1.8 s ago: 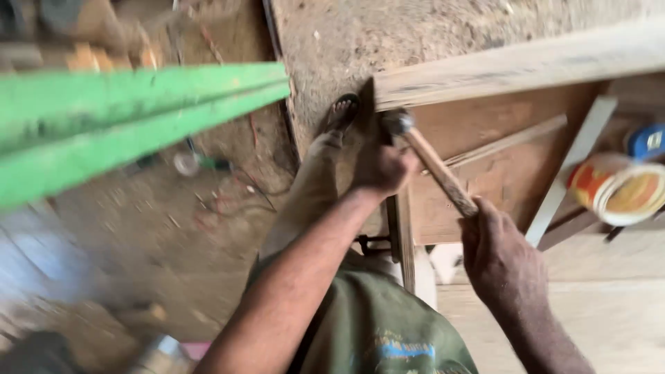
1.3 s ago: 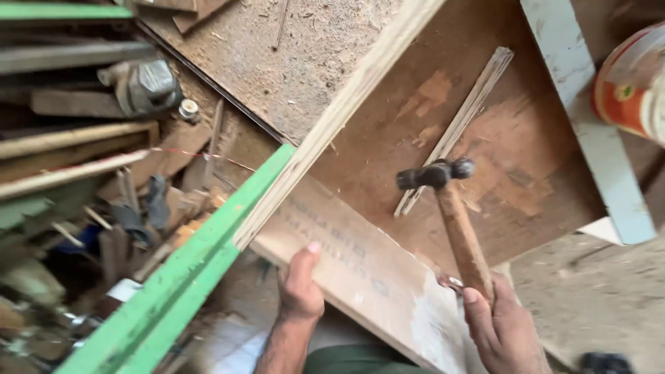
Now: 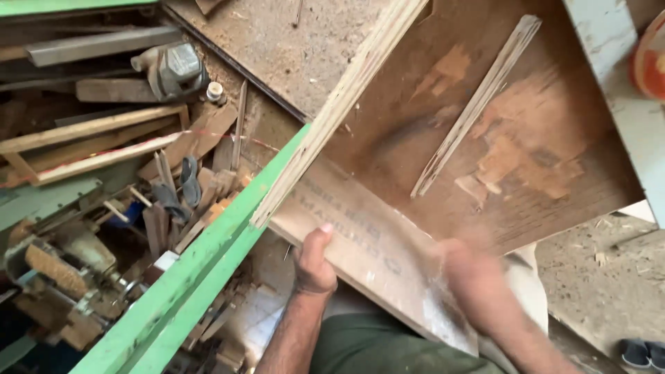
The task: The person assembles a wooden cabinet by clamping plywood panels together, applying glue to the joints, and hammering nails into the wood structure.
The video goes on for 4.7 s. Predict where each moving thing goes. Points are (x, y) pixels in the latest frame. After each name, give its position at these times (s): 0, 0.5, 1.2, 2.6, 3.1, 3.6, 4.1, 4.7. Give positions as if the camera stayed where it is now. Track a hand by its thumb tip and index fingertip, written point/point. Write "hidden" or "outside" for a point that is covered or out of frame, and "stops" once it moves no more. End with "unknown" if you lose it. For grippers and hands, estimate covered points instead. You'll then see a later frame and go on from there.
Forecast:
ball-peen hammer with wooden handle: (442, 192) (401, 198) (428, 202) (499, 155) (403, 207) (490, 220) (432, 263) (290, 252)
left hand: (326, 239)/(327, 230) (321, 227)/(331, 225) (328, 229)/(335, 227) (329, 230)/(330, 222) (337, 226)/(340, 216) (325, 252)/(336, 204) (316, 248)/(304, 239) (394, 298)/(389, 288)
right hand: (460, 241)/(464, 262) (434, 249)/(444, 253) (457, 242)/(453, 241) (476, 212)/(471, 232) (423, 241)/(437, 246) (502, 256)/(509, 265) (460, 366)/(458, 317) (305, 274)/(297, 248)

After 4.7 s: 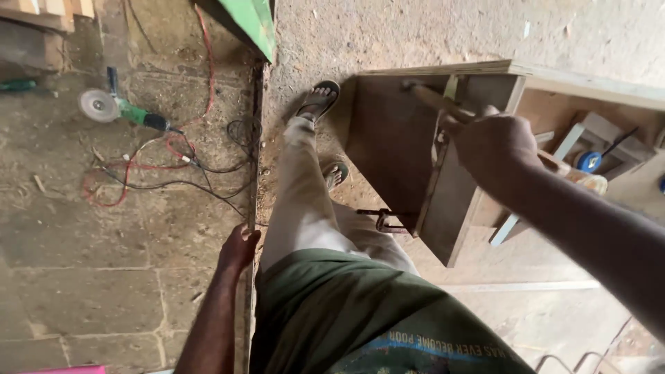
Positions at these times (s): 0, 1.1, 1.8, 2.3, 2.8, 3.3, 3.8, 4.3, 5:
ball-peen hammer with wooden handle: (449, 107) (550, 232) (502, 181) (480, 165) (485, 167) (500, 173) (538, 218) (548, 226) (509, 250)
left hand: (258, 232)/(243, 224) (421, 74)/(419, 63) (488, 121)/(454, 125) (449, 138)/(432, 136) (509, 131)/(485, 118) (526, 126)/(488, 125) (436, 105)/(439, 75) (433, 115)/(440, 83) (396, 160)/(387, 132)
right hand: (459, 132)/(444, 110) (533, 265)/(526, 269) (507, 206)/(491, 204) (489, 189)/(474, 201) (489, 180)/(476, 188) (502, 185)/(495, 202) (544, 269)/(544, 264) (542, 272)/(534, 269) (500, 281)/(493, 282)

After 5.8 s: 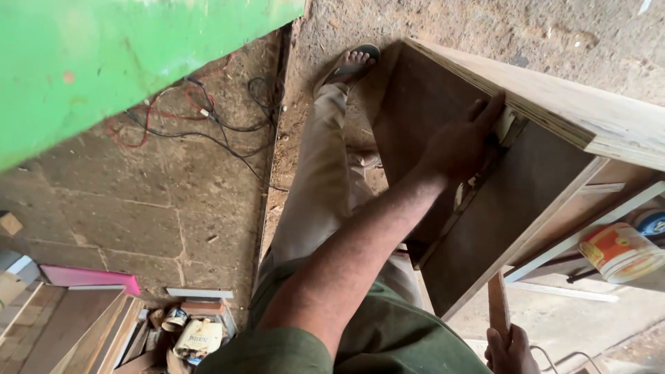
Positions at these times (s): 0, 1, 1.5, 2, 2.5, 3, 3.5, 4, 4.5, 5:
ball-peen hammer with wooden handle: (499, 306) (452, 189) (462, 151) (525, 241) (573, 317) (490, 284) (493, 241) (495, 236) (496, 250) (496, 250)
left hand: (489, 145)/(496, 96) (444, 195)/(444, 184) (440, 181)/(447, 181) (486, 145)/(502, 114) (453, 159)/(482, 117) (491, 144)/(493, 111) outside outside (643, 121)/(656, 89) (405, 128)/(400, 99)
right hand: (491, 331)/(502, 336) (534, 263)/(492, 216) (539, 218)/(501, 167) (559, 334)/(581, 272) (526, 362)/(532, 347) (460, 310)/(465, 301) (464, 268)/(484, 262) (469, 261)/(485, 259) (605, 260)/(605, 258) (597, 243)/(599, 240)

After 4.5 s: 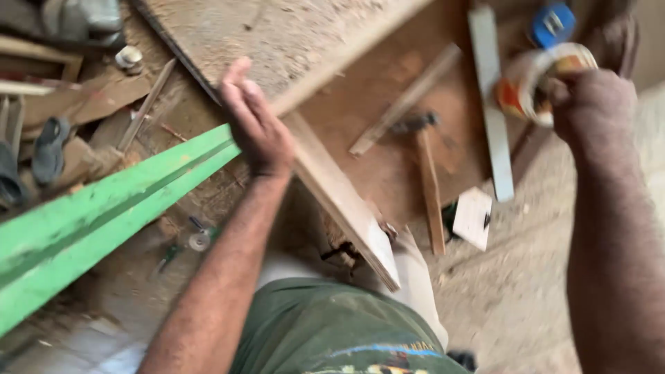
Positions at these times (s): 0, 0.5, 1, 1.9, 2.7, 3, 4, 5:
ball-peen hammer with wooden handle: (431, 182) (431, 182) (431, 182) (431, 182) (431, 182) (431, 182) (431, 182) (425, 289)
small metal nail: hidden hidden hidden (429, 217) (439, 262) (429, 268) hidden (333, 276)
left hand: (247, 85)/(240, 62) (217, 190)/(199, 181) (238, 190)/(215, 179) (270, 213)/(261, 198) (398, 268)/(416, 262) (399, 251)/(412, 245) (401, 282)/(424, 275) (331, 279)/(339, 271)
right hand: (557, 90)/(562, 87) (563, 74)/(565, 68) (603, 98)/(603, 90) (437, 217)/(440, 219) (441, 265)/(438, 254) (442, 267)/(437, 266) (429, 273)/(429, 265) (390, 310)/(412, 304)

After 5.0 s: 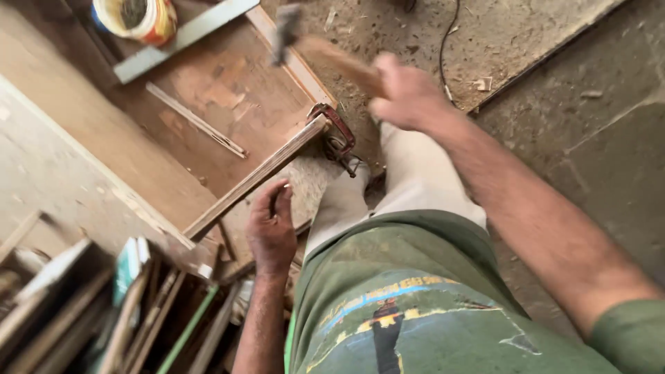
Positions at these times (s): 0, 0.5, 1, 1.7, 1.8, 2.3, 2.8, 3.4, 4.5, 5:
ball-peen hammer with wooden handle: (348, 68) (524, 229) (513, 177) (514, 169) (519, 173) (492, 118) (495, 105) (480, 128) (481, 105) (411, 57)
small metal nail: (287, 187) (368, 198) (379, 191) (313, 201) (279, 178) (295, 121) (297, 129) (298, 135) (306, 122) (311, 118)
left hand: (287, 189)/(284, 181) (365, 204)/(365, 193) (380, 198)/(377, 189) (314, 203)/(310, 197) (285, 184)/(280, 176) (294, 119)/(293, 118) (296, 133)/(294, 134) (297, 138)/(294, 139) (301, 126)/(301, 126) (309, 123)/(312, 126)
right hand: (381, 106)/(382, 75) (520, 238)/(521, 234) (510, 199)/(515, 198) (515, 186)/(525, 192) (519, 192)/(531, 199) (487, 133)/(501, 137) (489, 122)/(501, 126) (472, 141)/(481, 147) (476, 119)/(485, 126) (423, 76)/(438, 73)

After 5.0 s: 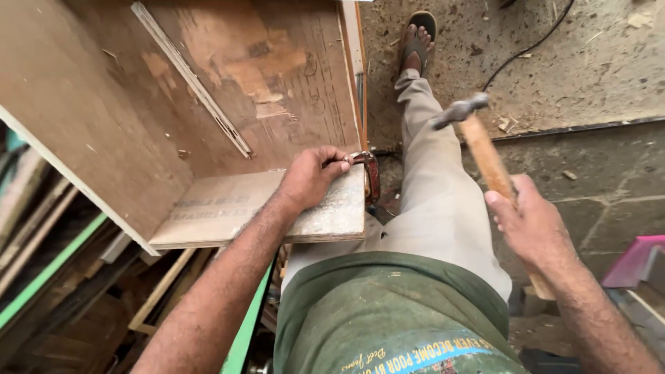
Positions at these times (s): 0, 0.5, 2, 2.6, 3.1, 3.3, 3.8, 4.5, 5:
ball-peen hammer with wooden handle: (494, 175) (437, 162) (442, 104) (405, 160) (406, 119) (422, 122) (402, 155) (471, 143) (379, 261)
left hand: (346, 168)/(346, 167) (348, 166)/(349, 165) (309, 234)/(309, 229) (311, 207)/(325, 193) (318, 214)/(329, 203) (319, 217)/(328, 204) (323, 221)/(335, 208) (337, 224)/(360, 226) (385, 78)/(402, 64)
right hand: (490, 199)/(501, 195) (445, 192)/(449, 145) (442, 151)/(456, 98) (433, 176)/(423, 151) (427, 150)/(417, 113) (425, 175)/(419, 130) (422, 180)/(412, 153) (461, 163)/(473, 158) (391, 242)/(379, 241)

